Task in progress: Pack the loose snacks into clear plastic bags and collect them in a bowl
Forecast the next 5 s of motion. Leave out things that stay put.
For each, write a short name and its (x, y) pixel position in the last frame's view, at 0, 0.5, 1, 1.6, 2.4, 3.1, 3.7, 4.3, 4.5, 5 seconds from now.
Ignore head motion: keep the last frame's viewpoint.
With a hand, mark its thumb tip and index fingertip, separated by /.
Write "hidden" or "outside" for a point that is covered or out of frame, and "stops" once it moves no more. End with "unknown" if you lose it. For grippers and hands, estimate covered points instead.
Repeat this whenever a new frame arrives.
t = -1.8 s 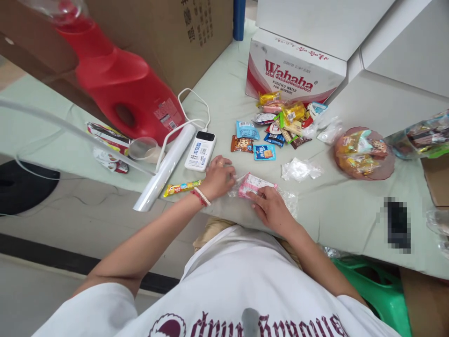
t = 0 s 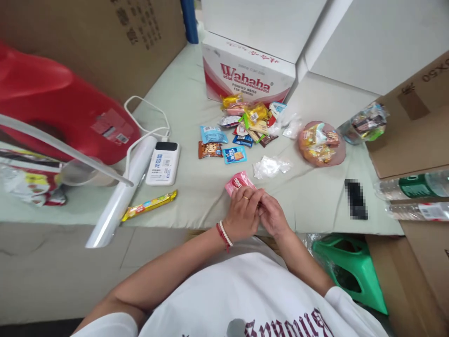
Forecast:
pink snack packet in clear plastic: (239, 184) (345, 144) (334, 148) stops
clear plastic bag: (269, 168) (269, 168) (269, 168) (284, 153) (276, 173) (249, 192) (261, 189) (251, 198) (245, 198) (246, 190)
left hand: (258, 211)/(267, 191) (217, 203)/(215, 193) (217, 204)/(218, 197) (213, 204)/(216, 202) (274, 171)/(269, 174) (256, 186)/(249, 186) (265, 196)/(261, 193) (217, 158)/(211, 155) (231, 176)/(225, 175) (220, 171)/(222, 181)
right hand: (260, 194)/(252, 197) (353, 142)/(352, 144) (344, 147)/(342, 148) (281, 160)/(283, 162) (277, 179)/(275, 179) (264, 195)/(261, 194) (269, 184)/(267, 183) (268, 186)/(270, 189) (264, 187)/(265, 190) (274, 190)/(275, 193)

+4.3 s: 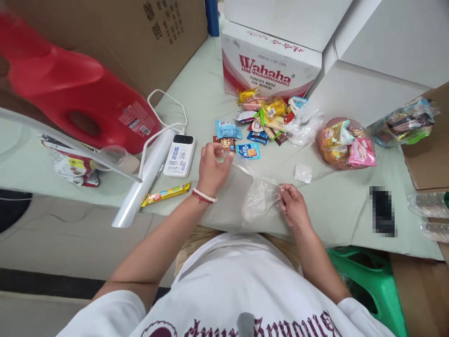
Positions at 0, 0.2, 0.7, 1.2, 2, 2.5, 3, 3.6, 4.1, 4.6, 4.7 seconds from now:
clear plastic bag: (260, 198) (253, 198) (255, 189) (250, 201) (243, 196) (250, 190) (253, 191) (247, 203) stops
green-edged cracker packet: (274, 122) (274, 122) (274, 122) (274, 122) (274, 122) (274, 122) (274, 122) (268, 121) (279, 159) (251, 192) (253, 193)
left hand: (229, 153)/(223, 150) (241, 173)/(236, 172) (231, 167)/(233, 177) (245, 177)/(242, 182) (224, 167)/(224, 177) (213, 170)/(207, 161) (233, 195)/(235, 179) (233, 196)/(235, 180) (232, 197)/(233, 180) (220, 202)/(219, 182) (216, 213)/(222, 196)
right hand: (279, 187)/(281, 189) (275, 187)/(276, 190) (286, 192)/(286, 194) (281, 194)/(280, 196) (265, 182)/(266, 180) (296, 164)/(299, 154) (284, 169)/(280, 163) (267, 134)/(276, 126) (283, 171)/(288, 165) (260, 202)/(253, 183) (264, 206)/(258, 187)

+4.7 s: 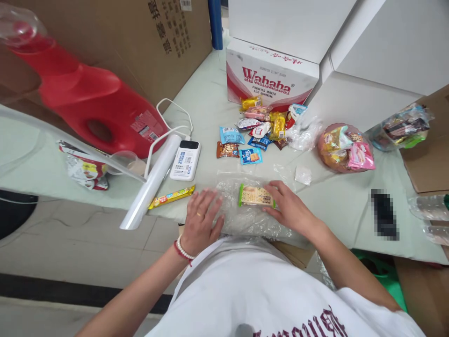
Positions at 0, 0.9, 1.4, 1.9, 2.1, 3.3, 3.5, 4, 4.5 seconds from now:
clear plastic bag: (251, 208) (253, 189) (257, 188) (257, 186) (255, 187) (252, 190) (234, 190) (258, 191) (245, 186)
green-edged cracker packet: (257, 197) (260, 193) (260, 193) (260, 193) (260, 193) (260, 193) (258, 196) (263, 191) (250, 190)
left hand: (221, 216)/(227, 198) (218, 175)/(218, 171) (249, 202)/(259, 195) (250, 203)/(259, 195) (250, 202)/(259, 195) (250, 204)/(259, 194) (251, 204)/(258, 196) (250, 208)/(258, 203) (217, 198)/(224, 203)
right hand: (267, 209)/(261, 190) (282, 175)/(278, 171) (260, 171)/(257, 170) (259, 168)/(262, 165) (248, 168)/(260, 179) (246, 171)/(248, 171) (256, 187)/(252, 189) (258, 203)/(249, 201) (249, 208)/(238, 204)

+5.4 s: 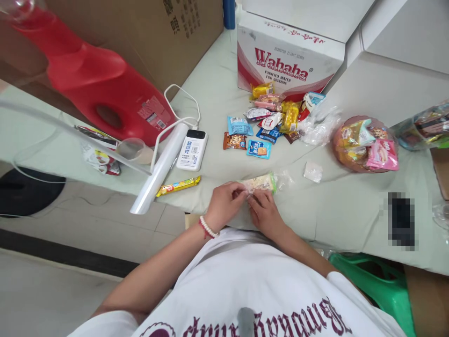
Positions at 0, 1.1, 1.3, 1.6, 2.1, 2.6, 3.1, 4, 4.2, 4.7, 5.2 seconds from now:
clear plastic bag: (264, 183) (265, 188) (266, 187) (256, 181) (274, 181) (276, 193) (389, 140) (371, 132) (365, 129) stops
green-edged cracker packet: (259, 184) (262, 187) (263, 187) (257, 179) (275, 181) (275, 193) (389, 140) (365, 129) stops
clear plastic bag: (313, 172) (313, 172) (313, 172) (313, 172) (313, 172) (313, 172) (313, 172) (313, 172) (313, 171) (273, 192) (267, 186)
left hand: (245, 192)/(246, 195) (256, 188)/(249, 183) (256, 191)/(250, 187) (257, 187)/(252, 188) (254, 181)/(252, 179) (271, 194)/(264, 190) (243, 200)/(243, 199) (241, 204)/(245, 205) (241, 203)/(244, 204) (278, 186)/(274, 192) (269, 195)/(271, 200)
right hand: (252, 205)/(241, 195) (284, 184)/(285, 179) (282, 185)/(281, 184) (264, 194)/(252, 188) (275, 187)/(278, 171) (286, 194)/(289, 178) (402, 129)/(399, 120) (349, 143)/(339, 140) (319, 180)/(313, 180) (273, 194)/(272, 193) (271, 193)/(272, 194)

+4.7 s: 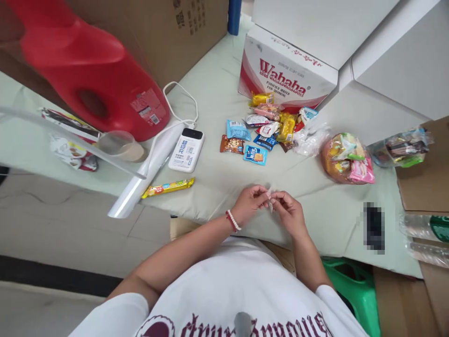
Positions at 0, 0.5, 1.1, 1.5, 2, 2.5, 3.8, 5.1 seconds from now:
clear plastic bag: (270, 198) (264, 193) (269, 187) (276, 191) (278, 195) (267, 194) (279, 185) (268, 200)
left hand: (276, 193)/(270, 199) (265, 202)/(267, 206) (264, 192)/(257, 198) (266, 194)/(266, 190) (270, 206)/(268, 210) (246, 192)/(243, 191) (257, 185)/(255, 190) (270, 188)/(267, 192)
right hand: (270, 200)/(268, 199) (269, 200)/(268, 201) (280, 197)/(277, 196) (286, 201)/(284, 200) (285, 196)/(285, 194) (289, 197)/(289, 196) (320, 176)/(317, 173) (277, 183)/(278, 179)

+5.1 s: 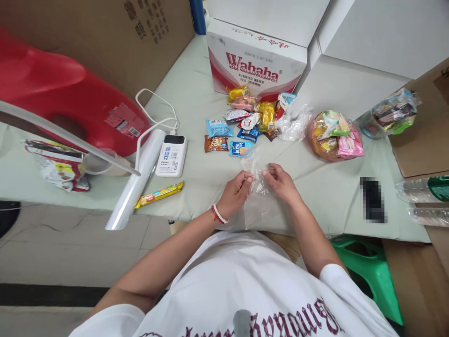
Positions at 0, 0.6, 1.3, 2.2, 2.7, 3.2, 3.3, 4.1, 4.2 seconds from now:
clear plastic bag: (257, 190) (254, 199) (249, 196) (249, 203) (250, 205) (253, 207) (254, 207) (238, 190) (242, 192)
left hand: (255, 177)/(254, 182) (246, 167)/(239, 160) (232, 165)/(232, 171) (252, 171)/(246, 175) (255, 165)/(250, 177) (259, 177)/(254, 180) (260, 180)/(258, 183) (211, 150)/(209, 160) (223, 176)/(223, 201)
right hand: (264, 171)/(267, 168) (261, 174)/(262, 178) (266, 166)/(267, 167) (268, 191)/(261, 186) (269, 198)/(259, 193) (272, 194)/(263, 184) (269, 185)/(262, 181) (276, 164)/(279, 166) (276, 162)/(277, 165)

